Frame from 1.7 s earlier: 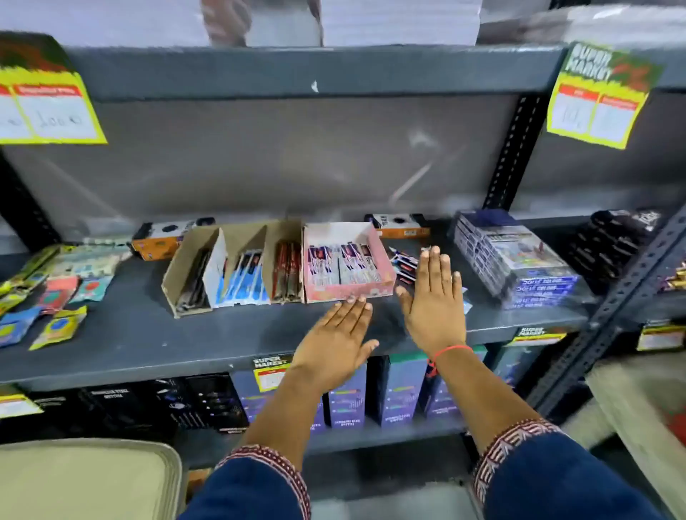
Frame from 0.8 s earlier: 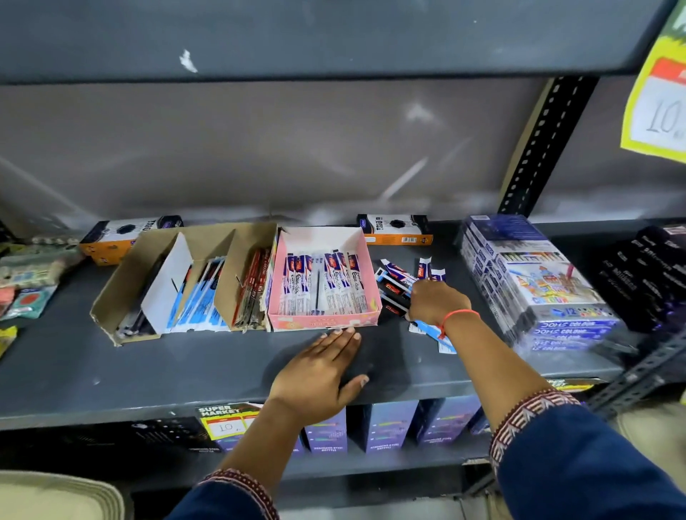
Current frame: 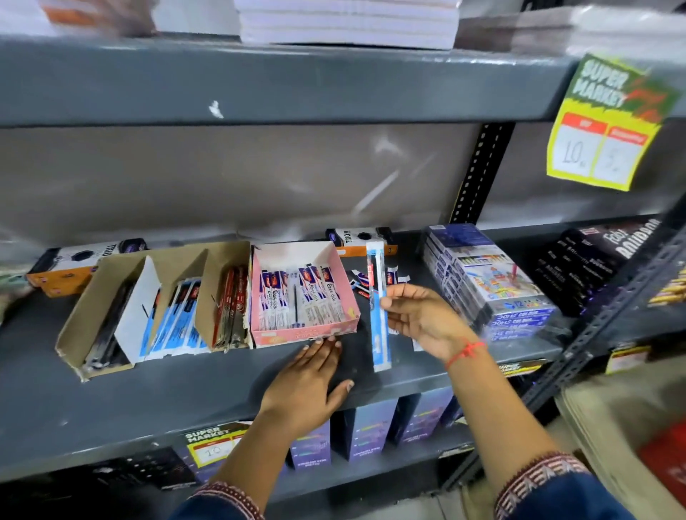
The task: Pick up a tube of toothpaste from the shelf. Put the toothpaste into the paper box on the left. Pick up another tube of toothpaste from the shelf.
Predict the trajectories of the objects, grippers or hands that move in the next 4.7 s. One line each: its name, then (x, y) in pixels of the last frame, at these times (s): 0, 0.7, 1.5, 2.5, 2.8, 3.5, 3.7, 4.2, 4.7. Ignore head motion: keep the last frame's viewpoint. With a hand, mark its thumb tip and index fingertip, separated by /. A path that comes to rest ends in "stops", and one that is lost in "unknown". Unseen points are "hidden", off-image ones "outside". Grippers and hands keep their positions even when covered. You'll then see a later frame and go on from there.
blue toothpaste pack: (378, 306) (207, 306) (167, 320) hidden hidden hidden hidden hidden hidden
blue toothpaste pack: (384, 306) (384, 306) (384, 306) (384, 306) (384, 306) (384, 315) (380, 302) (329, 301) (298, 302)
left hand: (350, 374)/(339, 331) (245, 405)/(226, 369) (155, 407)/(153, 387) (260, 410)/(247, 384) (304, 381)/(291, 342) stops
right hand: (379, 308)/(382, 297) (214, 302)/(219, 287) (163, 294)/(155, 303) (309, 263)/(308, 260) (388, 283)/(385, 280) (382, 302)/(386, 301) (375, 292)/(379, 299) (332, 296)/(334, 290) (302, 297)/(304, 287)

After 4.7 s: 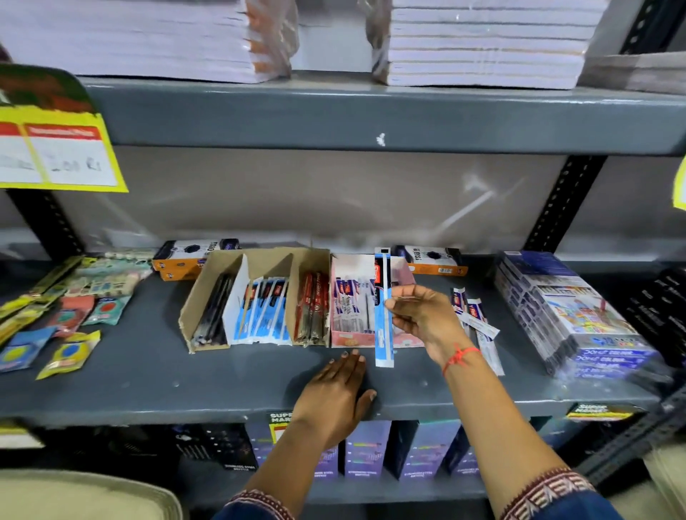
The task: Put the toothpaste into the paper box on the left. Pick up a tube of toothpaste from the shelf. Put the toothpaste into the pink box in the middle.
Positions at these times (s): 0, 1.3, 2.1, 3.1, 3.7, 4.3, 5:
blue toothpaste pack: (384, 308) (253, 311) hidden hidden hidden hidden hidden
white and purple toothpaste pack: (469, 319) (469, 319) (469, 319) (448, 309) (430, 291) (396, 292) hidden
left hand: (371, 382)/(362, 345) (242, 380)/(242, 363) (307, 382)/(299, 354) (423, 407)/(415, 350) (424, 406)/(410, 347) stops
right hand: (384, 305)/(389, 295) (267, 287)/(268, 293) (354, 292)/(352, 265) (474, 314)/(470, 310) (429, 317)/(430, 306) (407, 303)/(403, 291) (440, 301)/(436, 295)

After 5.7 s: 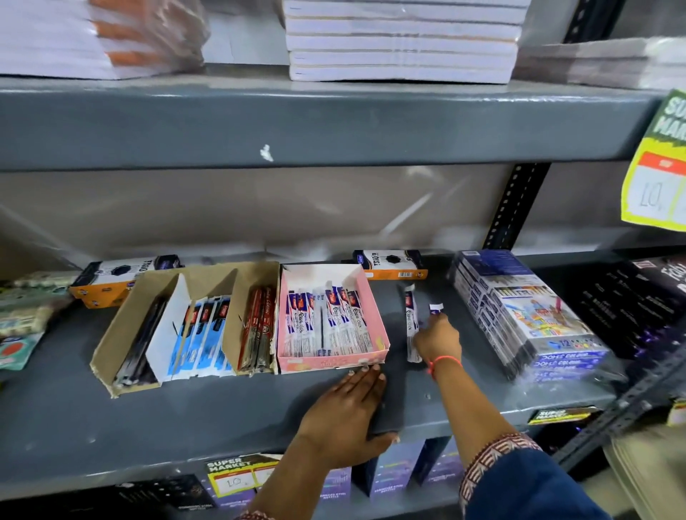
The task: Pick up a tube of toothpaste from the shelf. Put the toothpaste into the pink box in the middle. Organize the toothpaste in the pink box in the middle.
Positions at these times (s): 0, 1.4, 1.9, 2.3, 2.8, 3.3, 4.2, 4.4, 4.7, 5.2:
white and purple toothpaste pack: (412, 324) (347, 316) hidden hidden hidden hidden hidden hidden hidden hidden
white and purple toothpaste pack: (437, 312) (437, 312) (437, 312) (450, 339) (436, 355) (398, 322) (346, 319) (333, 319) hidden hidden
left hand: (398, 429)/(387, 364) (395, 428)/(383, 365) (396, 427)/(384, 363) (398, 430)/(386, 365) (397, 428)/(386, 363) (399, 430)/(385, 363) (317, 413)/(307, 368) (312, 418)/(302, 379) (307, 432)/(299, 399) (309, 416)/(299, 376)
right hand: (427, 336)/(428, 329) (364, 316)/(353, 314) (406, 318)/(398, 318) (454, 358)/(456, 348) (445, 356)/(446, 346) (396, 336)/(396, 325) (361, 310)/(353, 306) (352, 315)/(346, 316) (353, 312)/(348, 310) (320, 333)/(324, 330)

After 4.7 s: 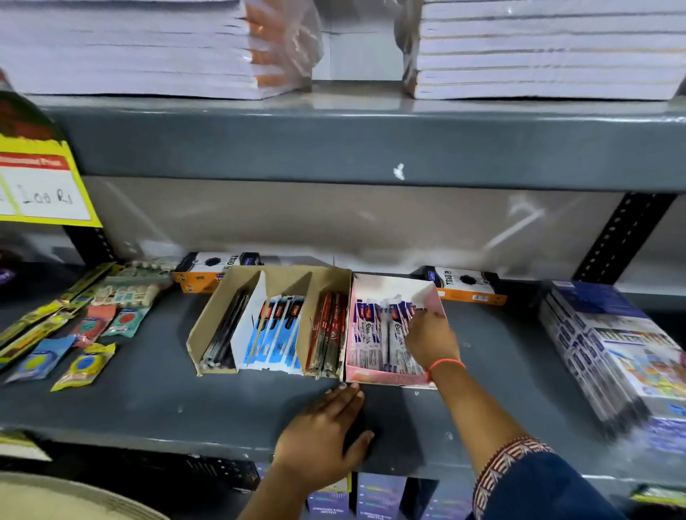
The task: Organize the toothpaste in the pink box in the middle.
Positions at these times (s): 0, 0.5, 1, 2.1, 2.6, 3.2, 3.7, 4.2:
left hand: (369, 447)/(362, 411) (372, 431)/(364, 387) (371, 433)/(363, 394) (369, 448)/(362, 409) (370, 452)/(363, 409) (373, 456)/(366, 411) (373, 461)/(365, 416) (374, 468)/(363, 419)
right hand: (424, 331)/(417, 328) (388, 347)/(391, 345) (391, 343)/(393, 332) (391, 339)/(394, 328) (385, 342)/(385, 340) (381, 343)/(387, 335) (407, 338)/(412, 334) (392, 337)/(408, 327)

